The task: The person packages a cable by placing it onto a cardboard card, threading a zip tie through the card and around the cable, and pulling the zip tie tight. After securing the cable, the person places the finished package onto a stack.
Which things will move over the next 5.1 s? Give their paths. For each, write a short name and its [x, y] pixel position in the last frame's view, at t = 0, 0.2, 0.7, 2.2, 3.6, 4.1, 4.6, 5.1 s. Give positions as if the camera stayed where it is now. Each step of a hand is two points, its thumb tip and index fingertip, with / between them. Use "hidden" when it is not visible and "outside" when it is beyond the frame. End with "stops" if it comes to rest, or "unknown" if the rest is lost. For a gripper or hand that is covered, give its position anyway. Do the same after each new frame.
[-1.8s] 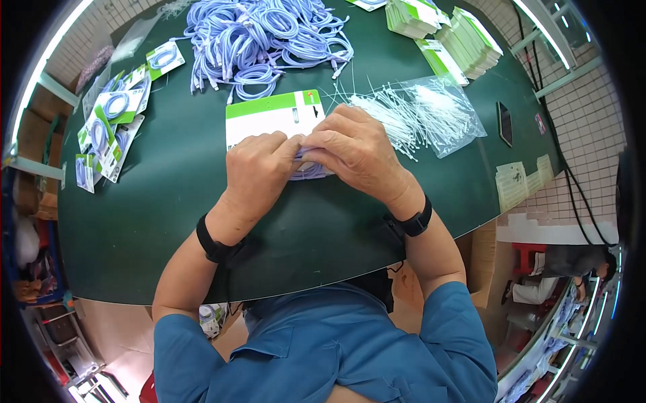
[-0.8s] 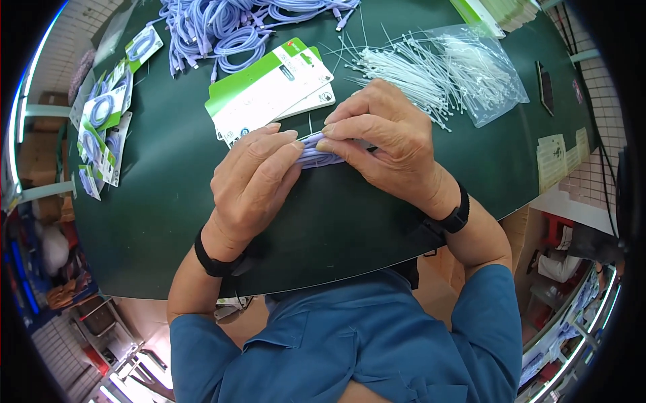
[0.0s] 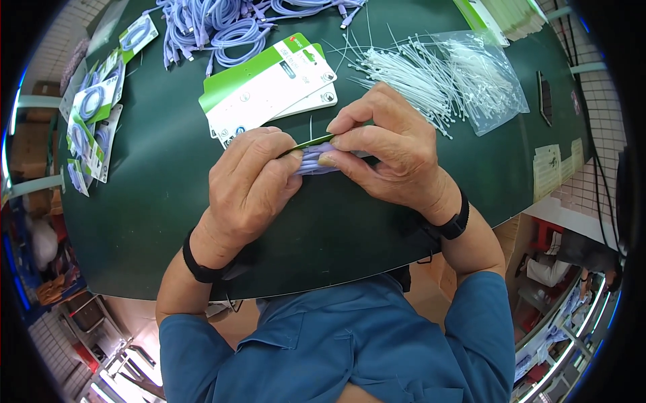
green and white cardboard card: [311, 144] [312, 141] [334, 147] [357, 184] [350, 185] [353, 170] stops
coiled purple cable: [315, 160] [317, 159] [316, 161] [341, 193] [338, 194] [338, 178] stops
white zip tie: hidden hidden hidden [417, 36] [354, 92] [339, 107] [333, 112] [329, 156]
left hand: [295, 166]/[294, 155] [293, 166]/[294, 154] [288, 165]/[294, 157] [316, 193]/[319, 187] [314, 194]/[314, 192] [316, 180]/[315, 175] stops
right hand: [333, 152]/[347, 144] [333, 152]/[348, 143] [396, 85]/[405, 73] [412, 65]/[410, 65] [355, 104]/[354, 111] [332, 110]/[335, 115] [326, 126]/[331, 129] [327, 137]/[323, 141]

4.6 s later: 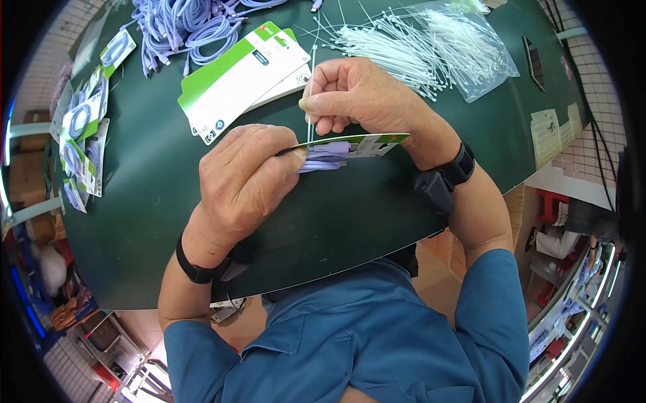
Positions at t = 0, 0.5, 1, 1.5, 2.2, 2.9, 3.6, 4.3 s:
green and white cardboard card: [336, 146] [337, 148] [334, 151] [333, 143] [299, 158] [302, 172] [314, 180] [321, 179]
coiled purple cable: [321, 157] [322, 158] [323, 162] [319, 154] [294, 158] [298, 168] [312, 177] [317, 177]
white zip tie: [310, 93] [309, 136] [321, 172] [324, 142] [287, 117] [288, 122] [288, 122] [294, 120]
left hand: [297, 165]/[292, 157] [295, 164]/[293, 155] [296, 165]/[296, 157] [295, 154]/[290, 150] [272, 143]/[271, 129] [279, 149]/[277, 140] [289, 157]/[288, 147] [294, 162]/[293, 150]
right hand: [303, 107]/[310, 110] [304, 116]/[301, 122] [306, 126]/[308, 134] [323, 91]/[319, 92] [290, 123]/[288, 108] [297, 142]/[293, 124] [288, 123]/[295, 119] [286, 115]/[297, 109]

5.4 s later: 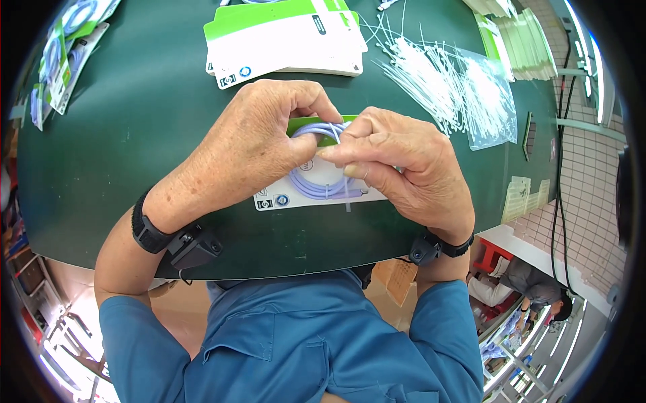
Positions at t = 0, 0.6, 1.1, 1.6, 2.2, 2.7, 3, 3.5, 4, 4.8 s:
green and white cardboard card: [321, 169] [327, 160] [323, 161] [321, 161] [322, 177] [338, 154] [350, 158] [365, 180] [360, 172] [359, 179]
coiled purple cable: [321, 161] [320, 157] [318, 157] [317, 157] [320, 168] [317, 156] [321, 165] [351, 186] [349, 176] [344, 182]
white zip tie: [340, 146] [345, 137] [341, 135] [339, 134] [333, 137] [316, 124] [312, 134] [324, 136] [333, 138] [338, 130]
left hand: [308, 137]/[322, 124] [294, 132]/[322, 115] [297, 132]/[326, 115] [296, 130]/[325, 113] [305, 144]/[328, 131] [294, 127]/[325, 111] [291, 134]/[329, 114] [307, 172]/[346, 172] [309, 172]/[344, 173] [321, 185]/[343, 166]
right hand: [343, 171]/[327, 152] [354, 176]/[357, 171] [348, 171]/[351, 164] [346, 169]/[351, 162] [347, 162]/[329, 154] [452, 73]/[453, 65] [382, 133]/[359, 126] [329, 144]/[330, 154] [332, 115]/[337, 129] [342, 92]/[348, 110]

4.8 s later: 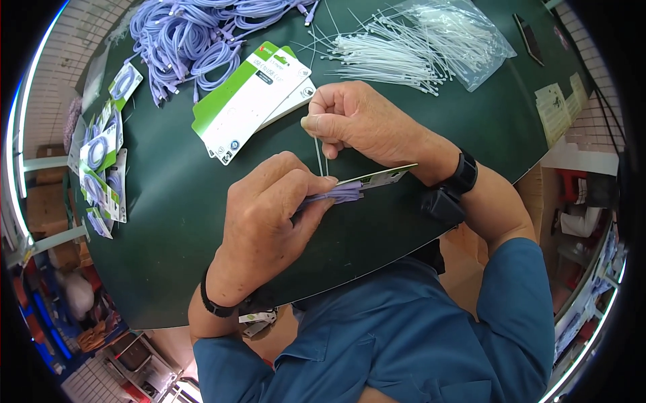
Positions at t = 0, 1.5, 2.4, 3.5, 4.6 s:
green and white cardboard card: [348, 185] [299, 137] [296, 123] [290, 104] [310, 89]
coiled purple cable: [336, 193] [295, 151] [296, 142] [299, 136] [318, 109]
white zip tie: [318, 153] [281, 135] [271, 130] hidden [285, 100]
left hand: [322, 203]/[324, 182] [285, 149]/[272, 113] [279, 145]/[258, 107] [271, 122]/[275, 98] [280, 107]/[257, 85]
right hand: [303, 123]/[319, 132] [319, 125]/[297, 117] [314, 122]/[299, 103] [299, 106]/[281, 95] [329, 64]/[307, 63]

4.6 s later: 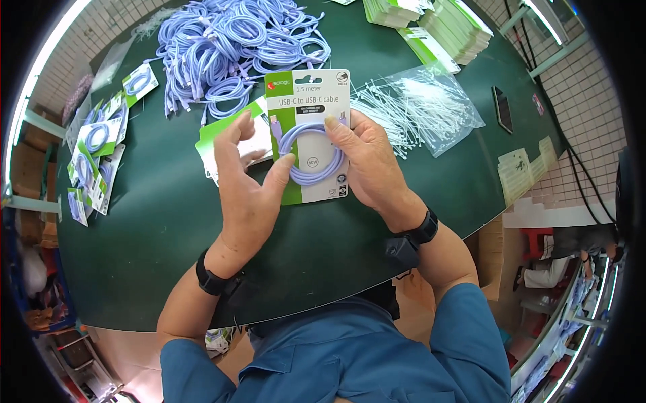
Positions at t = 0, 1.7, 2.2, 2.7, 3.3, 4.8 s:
green and white cardboard card: [308, 137] [302, 158] [308, 145] [305, 144] [314, 127] [291, 166]
coiled purple cable: [311, 154] [302, 176] [308, 157] [305, 162] [311, 139] [295, 171]
white zip tie: [287, 141] hidden hidden hidden [287, 121] hidden
left hand: [283, 146]/[269, 124] [301, 160]/[299, 142] [312, 194]/[329, 173] [313, 192]/[326, 185] [301, 166]/[283, 135] [279, 156]/[278, 143]
right hand: [327, 120]/[309, 115] [312, 141]/[299, 135] [327, 123]/[313, 123] [320, 129]/[307, 128] [354, 115]/[339, 95] [309, 160]/[310, 136]

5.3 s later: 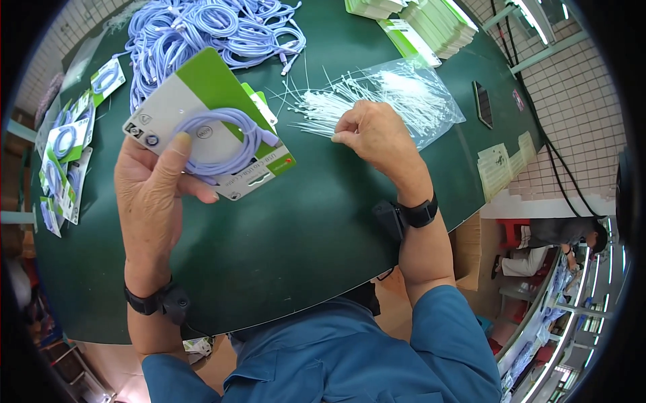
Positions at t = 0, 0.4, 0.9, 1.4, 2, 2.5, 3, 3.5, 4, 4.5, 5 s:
green and white cardboard card: [209, 126] [171, 113] [158, 121] [190, 124] [177, 114] [191, 118] [198, 115] [210, 127] [229, 139] [237, 140] [235, 142]
coiled purple cable: [216, 143] [181, 126] [169, 108] hidden hidden hidden hidden hidden hidden hidden hidden
white zip tie: [246, 134] [211, 107] hidden hidden hidden hidden hidden hidden hidden hidden hidden
white zip tie: hidden hidden [327, 120] [327, 151] [278, 184] [303, 176] [314, 154] [346, 120] [323, 132] [347, 159] [328, 188]
left hand: [181, 137]/[182, 118] [142, 134]/[145, 113] [142, 139]/[143, 107] [179, 142]/[175, 106] [172, 132]/[170, 101] [200, 143]/[187, 114] [212, 139]/[198, 120] [229, 156]/[212, 150] [244, 170]/[229, 165] [247, 172]/[238, 161] [246, 176]/[236, 170]
right hand: [341, 133]/[343, 129] [334, 137]/[342, 135] [337, 128]/[342, 124] [314, 133]/[318, 127] [291, 190]/[298, 176] [289, 167]/[292, 161] [303, 128]/[291, 122] [339, 120]/[327, 113] [326, 127]/[323, 121] [325, 161]/[333, 150] [297, 194]/[304, 182]

